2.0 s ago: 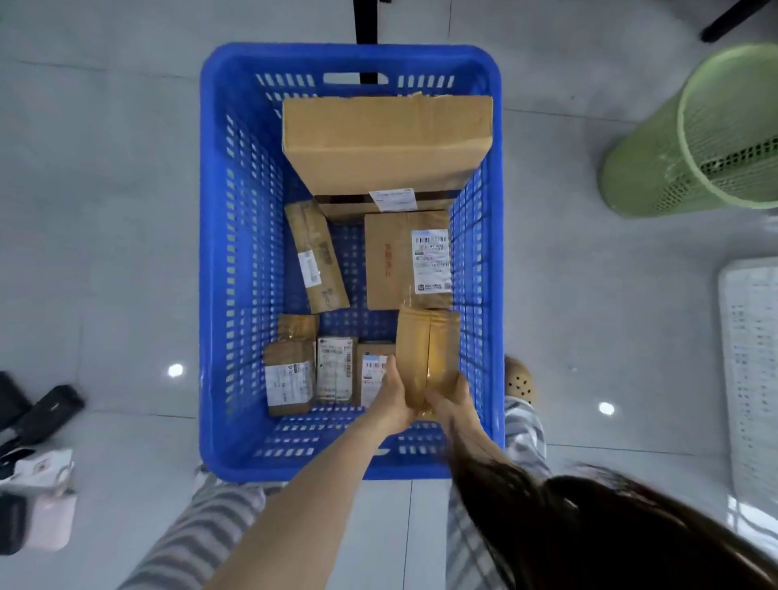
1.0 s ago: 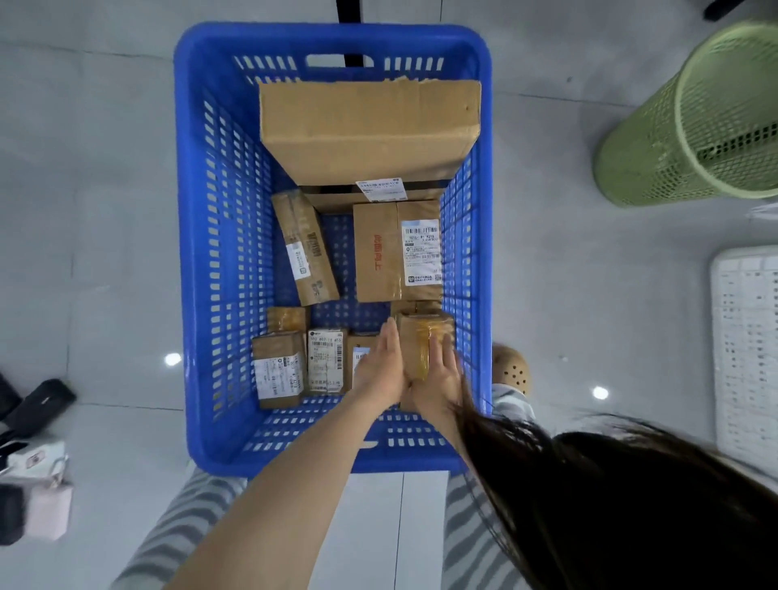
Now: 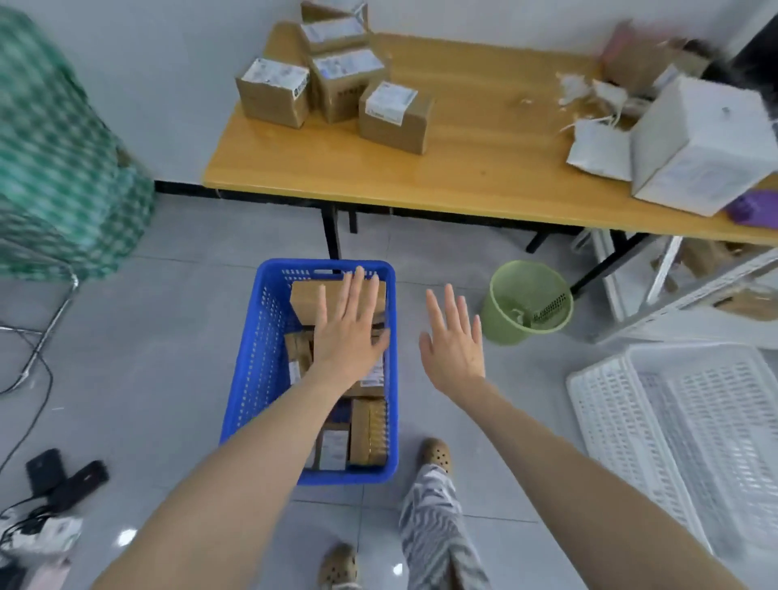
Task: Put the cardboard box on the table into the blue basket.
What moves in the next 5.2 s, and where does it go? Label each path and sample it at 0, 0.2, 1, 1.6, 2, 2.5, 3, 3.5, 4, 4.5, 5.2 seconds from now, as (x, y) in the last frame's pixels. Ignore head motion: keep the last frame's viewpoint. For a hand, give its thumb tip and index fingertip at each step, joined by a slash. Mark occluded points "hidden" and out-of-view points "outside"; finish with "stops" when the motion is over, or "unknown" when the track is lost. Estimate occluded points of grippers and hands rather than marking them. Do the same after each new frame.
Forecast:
narrow cardboard box with wraparound label: (395, 117) (395, 117) (395, 117) (395, 117) (395, 117) (396, 116) (392, 122) (409, 129) (447, 109) (503, 91) (578, 165)
left hand: (391, 321)/(371, 269) (408, 296)/(395, 229) (626, 136)/(677, 30) (476, 50)/outside (383, 79)/(384, 24) (368, 93)/(384, 61) (376, 112)/(390, 77) (405, 125)/(397, 92) (467, 90)/(434, 72) (525, 60)/(481, 56) (618, 188)/(544, 135)
right hand: (427, 326)/(433, 285) (458, 297)/(468, 243) (735, 135)/(755, 56) (556, 68)/(548, 9) (453, 100)/(434, 65) (417, 129)/(414, 92) (418, 116)/(411, 86) (441, 125)/(424, 94) (489, 85)/(454, 36) (560, 66)/outside (617, 127)/(649, 90)

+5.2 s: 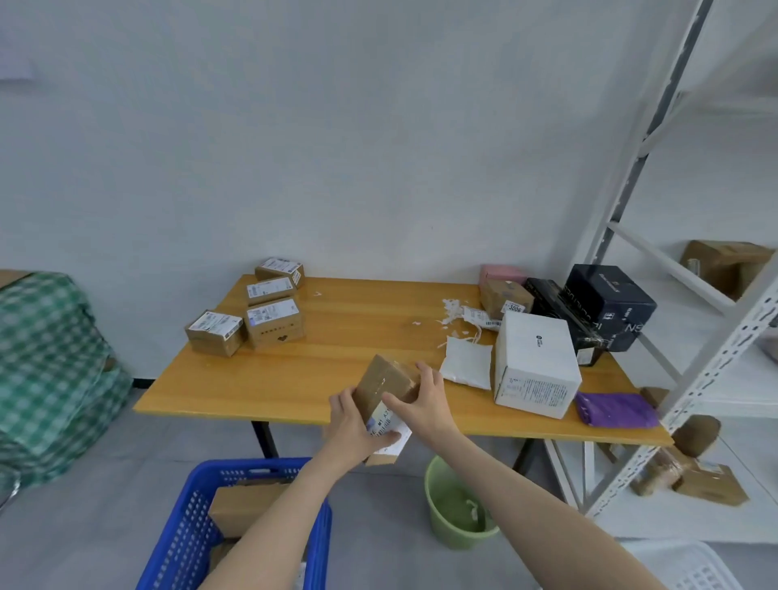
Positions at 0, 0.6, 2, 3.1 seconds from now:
narrow cardboard box with wraparound label: (384, 409) (286, 468) (149, 505) outside
left hand: (401, 432)/(354, 389) (287, 481)/(282, 454) (151, 481)/(162, 472) outside
right hand: (382, 394)/(416, 360) (269, 449)/(309, 372) (148, 475)/(207, 429) outside

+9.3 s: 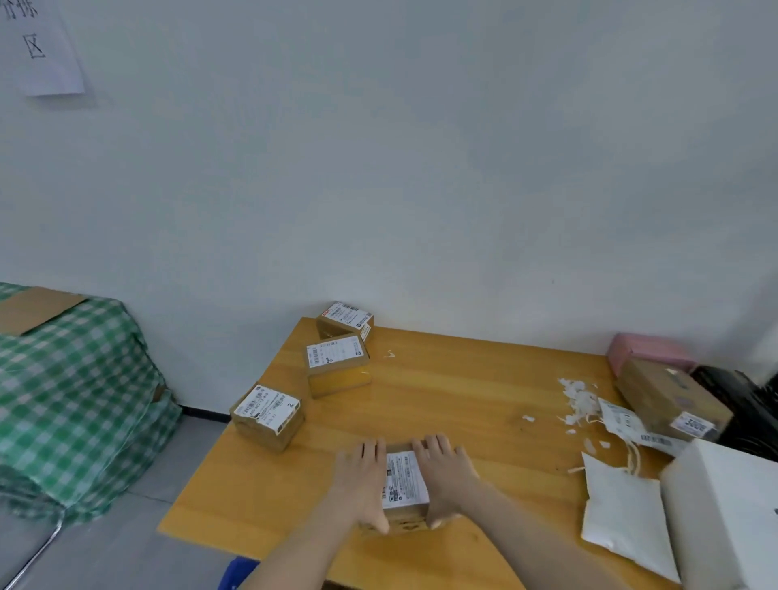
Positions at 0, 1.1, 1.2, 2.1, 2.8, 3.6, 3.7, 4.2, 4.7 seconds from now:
wide cardboard box with large white label: (402, 487) outside outside outside outside outside outside outside outside
left hand: (384, 522)/(383, 431) outside outside outside outside outside outside outside outside
right hand: (431, 519)/(411, 432) outside outside outside outside outside outside outside outside

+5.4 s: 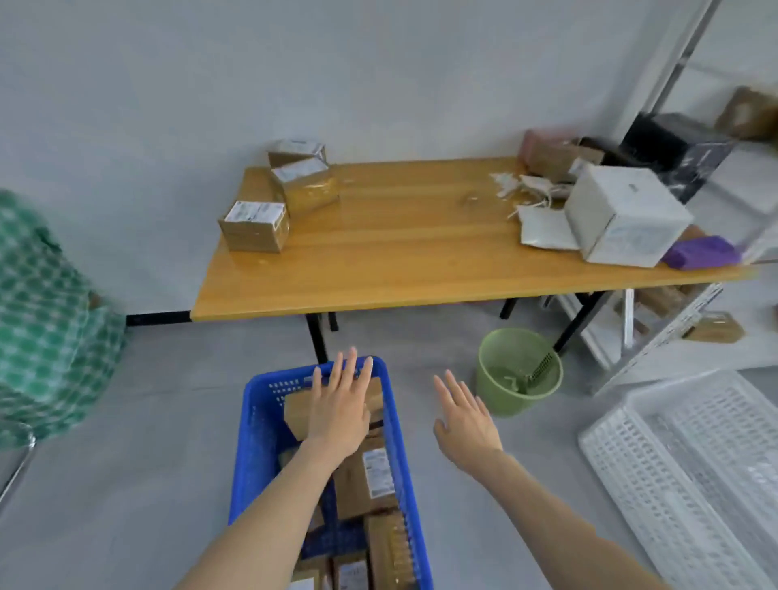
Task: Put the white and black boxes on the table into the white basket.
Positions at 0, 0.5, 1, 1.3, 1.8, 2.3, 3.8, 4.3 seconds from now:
white box with black logo: (624, 215) (624, 215) (624, 215) (624, 215) (624, 215) (623, 206) (721, 214) outside
left hand: (365, 394)/(366, 349) (480, 319)/(496, 267) (531, 253)/(532, 219) (557, 200)/(547, 179) (600, 190)/(583, 181) (617, 194)/(584, 193) (700, 196)/(697, 197) outside
right hand: (440, 413)/(438, 367) (606, 365)/(597, 312) (634, 282)/(617, 248) (637, 229)/(639, 201) (659, 198)/(670, 178) (655, 194)/(659, 211) (763, 220)/(746, 229) outside

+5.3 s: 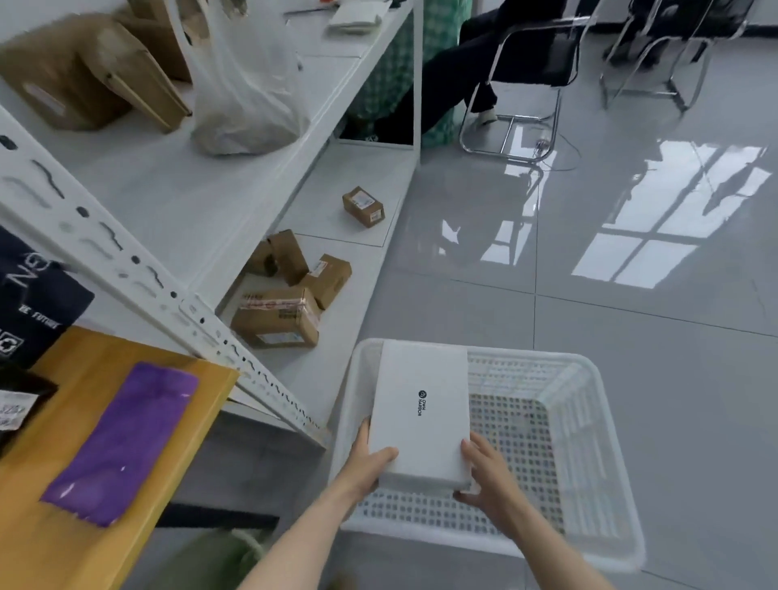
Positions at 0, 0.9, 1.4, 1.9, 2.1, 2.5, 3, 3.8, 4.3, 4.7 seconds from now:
white box with black logo: (421, 415) (399, 458) (392, 472) (392, 472) (393, 473) (392, 481) (390, 477) (390, 477) (390, 477) hidden
left hand: (398, 450)/(385, 419) (393, 464)/(367, 445) (384, 459)/(372, 427) (376, 452)/(378, 429) (375, 450)/(379, 426) (374, 445)/(382, 420) (389, 443)/(388, 415) (366, 379)/(347, 327) outside outside
right hand: (459, 441)/(453, 432) (414, 466)/(413, 454) (409, 457)/(416, 438) (411, 445)/(416, 413) (413, 444)/(419, 414) (417, 439)/(415, 421) (413, 444)/(415, 417) (389, 394)/(395, 333) outside outside

